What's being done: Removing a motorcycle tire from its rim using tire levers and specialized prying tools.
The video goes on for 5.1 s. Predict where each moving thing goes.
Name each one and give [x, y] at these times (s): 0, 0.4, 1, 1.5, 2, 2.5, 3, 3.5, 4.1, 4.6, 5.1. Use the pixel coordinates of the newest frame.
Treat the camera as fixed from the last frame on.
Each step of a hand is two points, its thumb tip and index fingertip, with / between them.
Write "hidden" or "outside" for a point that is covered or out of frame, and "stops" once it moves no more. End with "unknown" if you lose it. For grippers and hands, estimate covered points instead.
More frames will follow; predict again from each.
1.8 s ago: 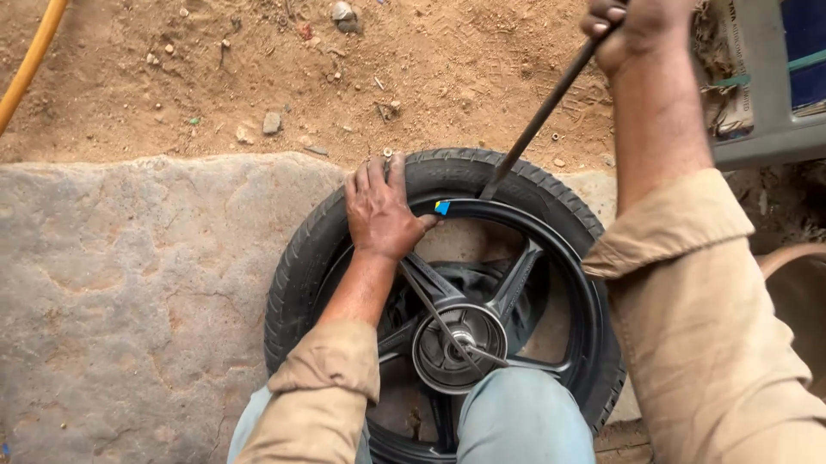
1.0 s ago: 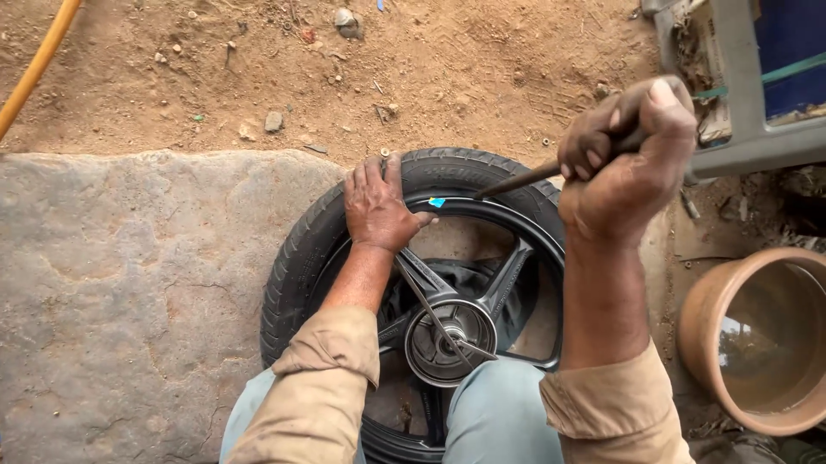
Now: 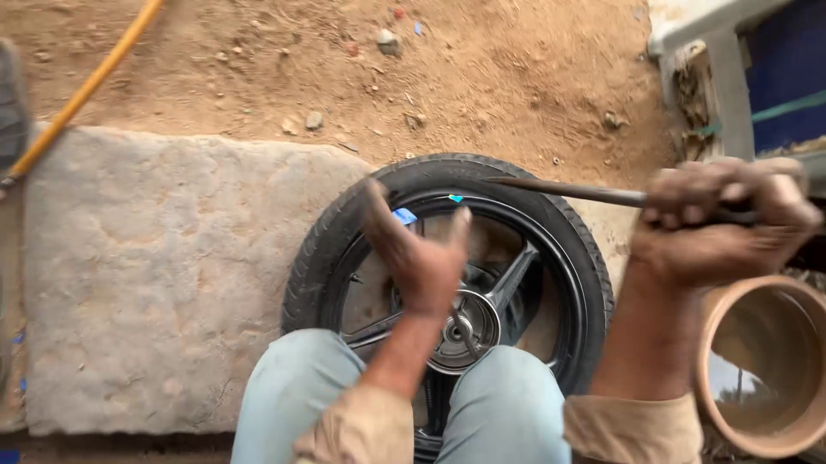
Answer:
long straight tire lever: [613, 196] [558, 279] [495, 314] [482, 224] [469, 203] [420, 169] [396, 125] [400, 106] [398, 215] [417, 250] [404, 241]
loop-handled metal prying tool: [461, 329] [460, 293] [378, 302] [348, 347] [343, 332] [334, 297] [332, 293] [335, 291] [335, 321] [332, 332] [302, 245]
left hand: [466, 217]/[374, 190] [488, 324]/[476, 333] [420, 308]/[418, 329] [379, 384]/[365, 336] [363, 359]/[365, 317] [343, 308]/[362, 302] [342, 304]/[363, 299] [343, 305]/[362, 296] [359, 341]/[335, 292] [334, 313]/[337, 315] [317, 235]/[316, 242]
right hand: [787, 190]/[733, 211] [686, 291]/[651, 297] [612, 341]/[591, 339] [584, 223]/[560, 230] [584, 190]/[567, 204] [485, 109]/[482, 140] outside/[416, 25] outside/[399, 13] [426, 134]/[422, 172] [444, 215]/[431, 229] [446, 230]/[432, 245]

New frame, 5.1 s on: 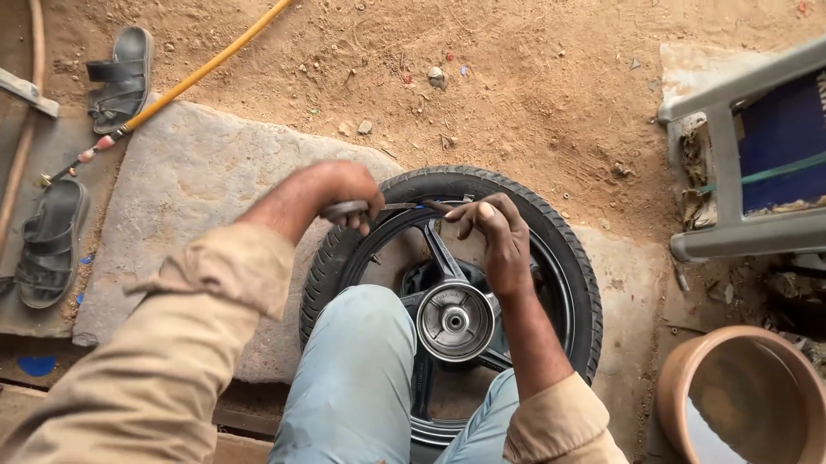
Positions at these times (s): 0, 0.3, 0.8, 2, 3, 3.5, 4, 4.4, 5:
long straight tire lever: [449, 210] [434, 213] [487, 280] [564, 155] [554, 141] [556, 159] [528, 211] [520, 229] [501, 288]
loop-handled metal prying tool: [365, 208] [369, 202] [413, 276] [419, 283] [420, 277] [422, 271] [422, 278] stops
left hand: [371, 211]/[369, 217] [383, 209]/[382, 214] [423, 288]/[412, 284] [451, 314]/[408, 284] [454, 309]/[411, 279] stops
right hand: [484, 205]/[470, 217] [469, 227]/[453, 238] [544, 293]/[525, 313] [651, 54]/[631, 72] [633, 37]/[608, 66] [667, 99]/[615, 128] [598, 221]/[577, 238] [576, 287]/[560, 295] [531, 361]/[536, 334]

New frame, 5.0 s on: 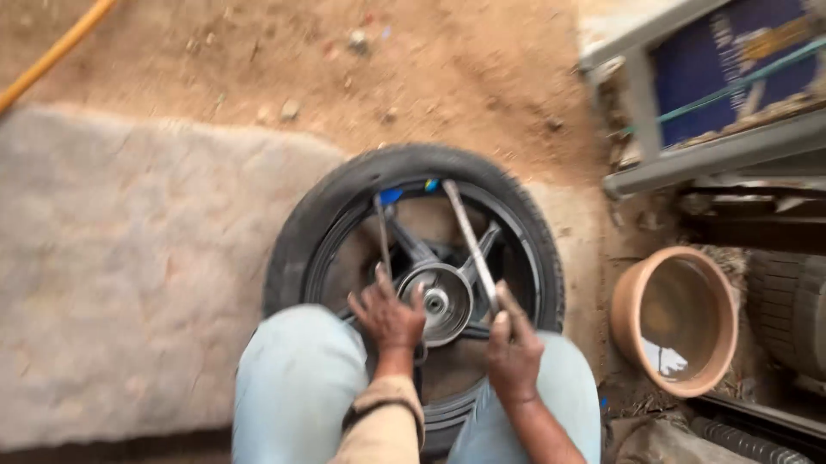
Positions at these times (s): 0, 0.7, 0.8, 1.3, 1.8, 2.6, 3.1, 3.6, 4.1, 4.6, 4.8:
long straight tire lever: [475, 251] [453, 249] [452, 245] [467, 244] [461, 245] [340, 220] [483, 221] [552, 233] [563, 99] [562, 107] [564, 137]
right hand: [515, 312]/[514, 287] [449, 306]/[459, 309] [446, 299]/[454, 308] [466, 290]/[477, 309] [458, 295]/[464, 316] [301, 226]/[278, 244] [493, 289]/[494, 280] [584, 253]/[581, 258] outside/[616, 18] [633, 18]/[618, 38] [634, 85]/[622, 107]

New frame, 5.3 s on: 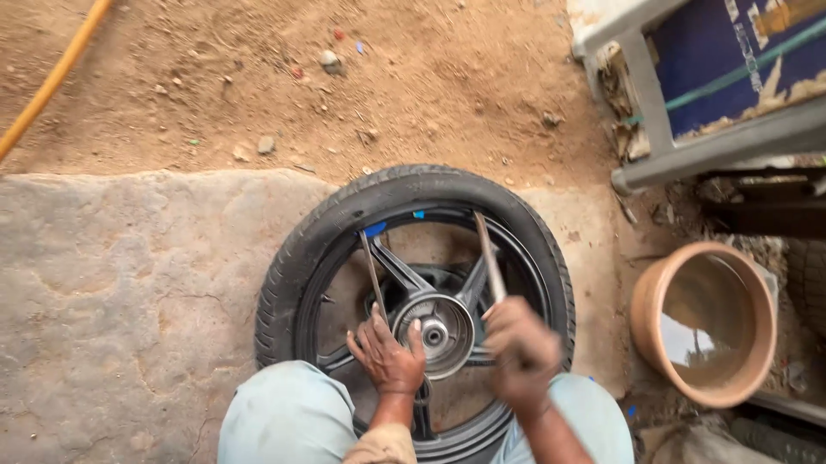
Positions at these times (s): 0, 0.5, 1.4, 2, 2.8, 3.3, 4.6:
long straight tire lever: [493, 271] [445, 270] [404, 231] [377, 187] [657, 194] [613, 182] [504, 309]
loop-handled metal prying tool: [379, 296] [380, 293] [377, 261] [374, 246] [381, 288] [375, 287] [374, 290]
right hand: [496, 323]/[500, 342] [374, 369]/[377, 354] [296, 269]/[320, 273] [264, 183]/[273, 203] [784, 118]/[758, 161] [704, 109]/[694, 133] [474, 301]/[483, 300]

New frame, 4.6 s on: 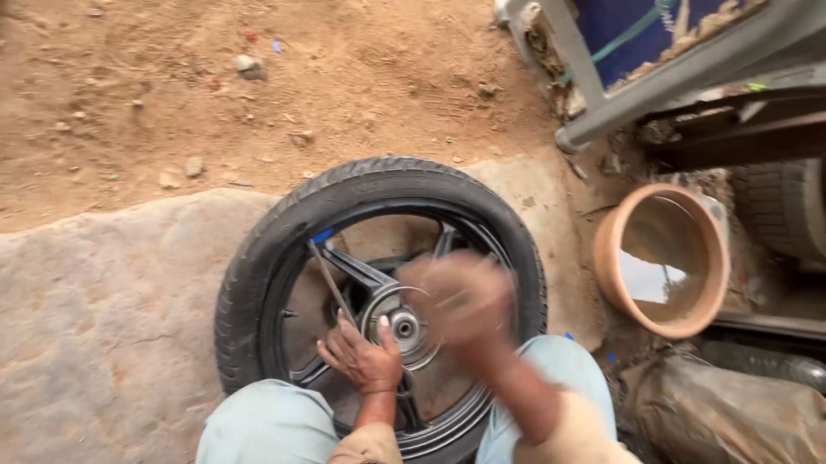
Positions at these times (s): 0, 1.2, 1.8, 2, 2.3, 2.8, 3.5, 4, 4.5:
motorcycle wheel with black tire: [403, 327] [403, 327] [403, 327] [403, 327] [403, 327] [403, 327] [397, 313] [402, 317] [398, 309]
long straight tire lever: [452, 296] [614, 251] outside outside outside outside [608, 387] [453, 421] outside
loop-handled metal prying tool: [339, 300] [351, 294] [353, 312] [368, 322] [518, 423] outside outside stops
left hand: [382, 317]/[341, 310] [386, 311]/[340, 307] [373, 312]/[353, 318] [386, 326]/[377, 333] [501, 416]/[491, 413] [530, 462]/[514, 440] [507, 441]/[464, 395] [502, 446]/[466, 398] outside/[462, 408]
right hand: [421, 294]/[429, 292] [693, 219]/[682, 244] outside outside outside outside [718, 411]/[704, 426] [381, 442]/[390, 436] outside

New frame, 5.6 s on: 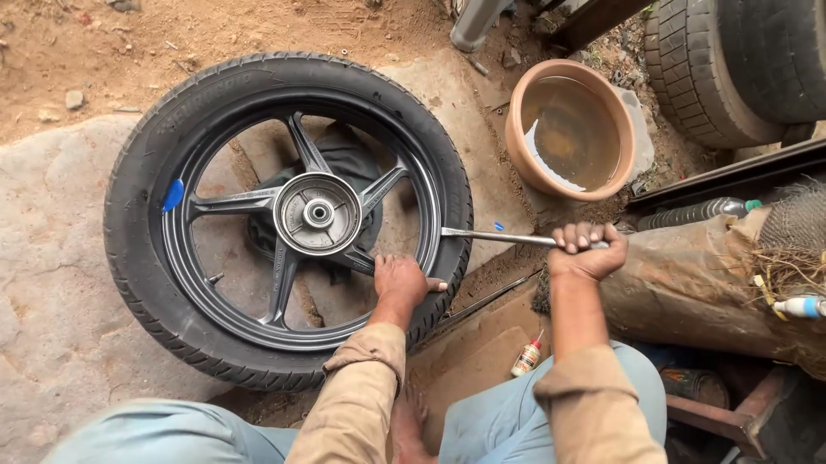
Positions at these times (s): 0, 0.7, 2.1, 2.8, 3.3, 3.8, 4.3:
long straight tire lever: [523, 238] [435, 265] [384, 252] [535, 255] [521, 253] [350, 291] [485, 291]
left hand: [449, 289]/[409, 267] [424, 343]/[387, 290] [441, 311]/[390, 276] [451, 315]/[405, 260] [451, 291]/[407, 264] [464, 333]/[414, 291] [427, 350]/[385, 288]
right hand: [602, 224]/[591, 239] [411, 269]/[420, 267] [305, 270]/[313, 269] [618, 234]/[601, 252] [614, 247]/[602, 258] [259, 316]/[276, 319] [538, 249]/[520, 269]

